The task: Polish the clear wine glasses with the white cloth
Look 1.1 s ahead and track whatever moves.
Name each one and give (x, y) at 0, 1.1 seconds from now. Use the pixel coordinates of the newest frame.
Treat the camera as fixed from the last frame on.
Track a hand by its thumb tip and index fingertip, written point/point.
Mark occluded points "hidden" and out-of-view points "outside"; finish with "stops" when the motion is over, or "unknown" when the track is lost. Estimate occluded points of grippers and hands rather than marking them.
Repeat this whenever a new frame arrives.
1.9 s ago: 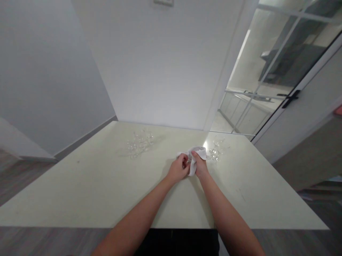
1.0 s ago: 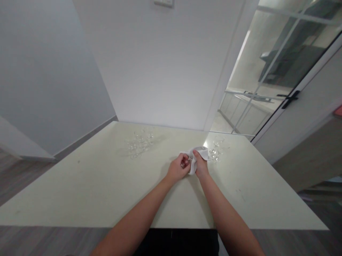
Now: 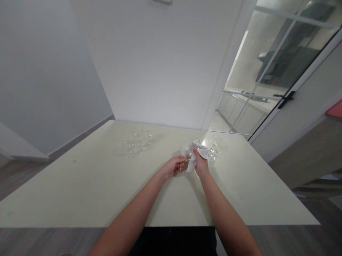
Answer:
white cloth: (194, 151) (190, 161)
clear wine glass: (189, 156) (179, 153)
left hand: (187, 159)/(182, 161) (168, 151)/(169, 154)
right hand: (194, 149)/(195, 147) (204, 148)/(193, 148)

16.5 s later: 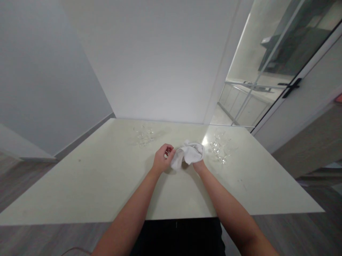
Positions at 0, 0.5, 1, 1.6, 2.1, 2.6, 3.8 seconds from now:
clear wine glass: (177, 151) (180, 155) (179, 155) (177, 155) (179, 157) stops
left hand: (175, 151)/(174, 152) (168, 146)/(168, 154) (172, 151)/(171, 157) (169, 148)/(171, 153) (175, 156)/(173, 160) (170, 152)/(170, 158) (171, 151)/(171, 157)

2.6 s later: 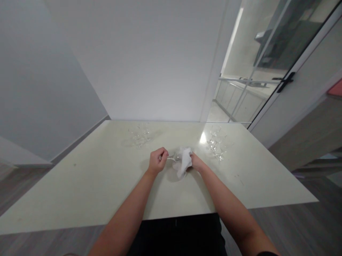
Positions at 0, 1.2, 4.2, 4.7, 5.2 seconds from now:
white cloth: (184, 161) (184, 163) (177, 168) (179, 171) (182, 170)
left hand: (167, 152)/(167, 158) (167, 151)/(168, 157) (175, 152)/(174, 145) (174, 152)/(176, 146) (176, 155)/(176, 145)
right hand: (180, 159)/(181, 158) (180, 160)/(182, 159) (174, 162)/(174, 159) (174, 166)/(175, 163) (175, 165)/(174, 163)

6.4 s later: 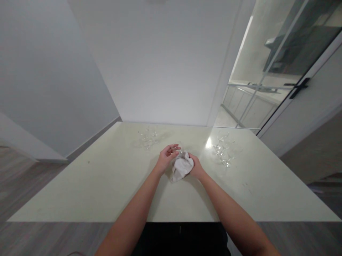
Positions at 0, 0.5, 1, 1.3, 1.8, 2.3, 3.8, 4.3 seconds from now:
white cloth: (182, 166) (184, 171) (183, 165) (190, 151) (185, 160) (184, 162) hidden hidden
clear wine glass: (178, 152) (177, 152) (177, 151) (168, 147) (178, 151) (172, 147) (211, 139) (211, 138)
left hand: (178, 152)/(178, 146) (178, 153)/(178, 146) (177, 151)/(178, 146) (169, 147)/(168, 140) (181, 159)/(177, 145) (176, 150)/(171, 141) (217, 141)/(209, 132) (217, 139)/(208, 130)
right hand: (181, 163)/(183, 162) (179, 166)/(179, 166) (181, 159)/(181, 158) (195, 148)/(193, 147) (186, 156)/(185, 153) (187, 157)/(186, 154) unknown

